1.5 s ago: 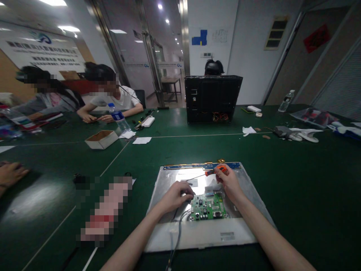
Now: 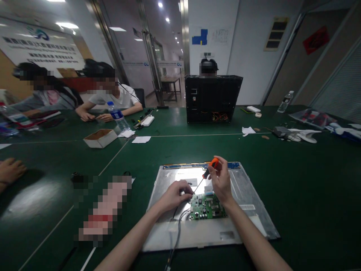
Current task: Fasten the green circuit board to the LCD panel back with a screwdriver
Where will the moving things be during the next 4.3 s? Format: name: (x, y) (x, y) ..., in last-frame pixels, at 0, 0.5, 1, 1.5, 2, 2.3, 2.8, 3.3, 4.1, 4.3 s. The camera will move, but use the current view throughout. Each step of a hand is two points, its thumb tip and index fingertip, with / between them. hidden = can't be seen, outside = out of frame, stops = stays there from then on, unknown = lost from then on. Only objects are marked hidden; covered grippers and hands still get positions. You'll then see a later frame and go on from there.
orange-handled screwdriver: (207, 172) (201, 180) (199, 181) (199, 181) (194, 180) (196, 180) stops
right hand: (209, 166)/(212, 159) (201, 179)/(204, 166) (199, 180)/(201, 167) (197, 182)/(200, 168) (194, 183)/(193, 166) (195, 183)/(197, 166) stops

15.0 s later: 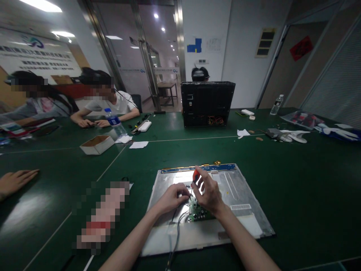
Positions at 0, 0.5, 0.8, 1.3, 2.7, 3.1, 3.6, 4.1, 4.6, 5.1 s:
right hand: (195, 185)/(195, 167) (194, 184)/(195, 168) (194, 183)/(195, 168) (194, 185)/(196, 167) (195, 185)/(197, 166) (190, 184)/(187, 168) (196, 186)/(197, 171) stops

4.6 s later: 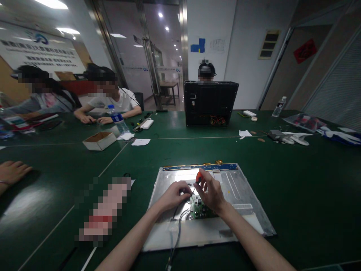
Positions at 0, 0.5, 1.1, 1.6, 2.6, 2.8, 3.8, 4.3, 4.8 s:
right hand: (197, 184)/(199, 169) (197, 184)/(201, 169) (196, 185)/(202, 170) (197, 184)/(201, 168) (196, 186)/(201, 170) (197, 185)/(201, 168) (197, 183)/(202, 167) (189, 182)/(192, 178) (198, 178)/(197, 175)

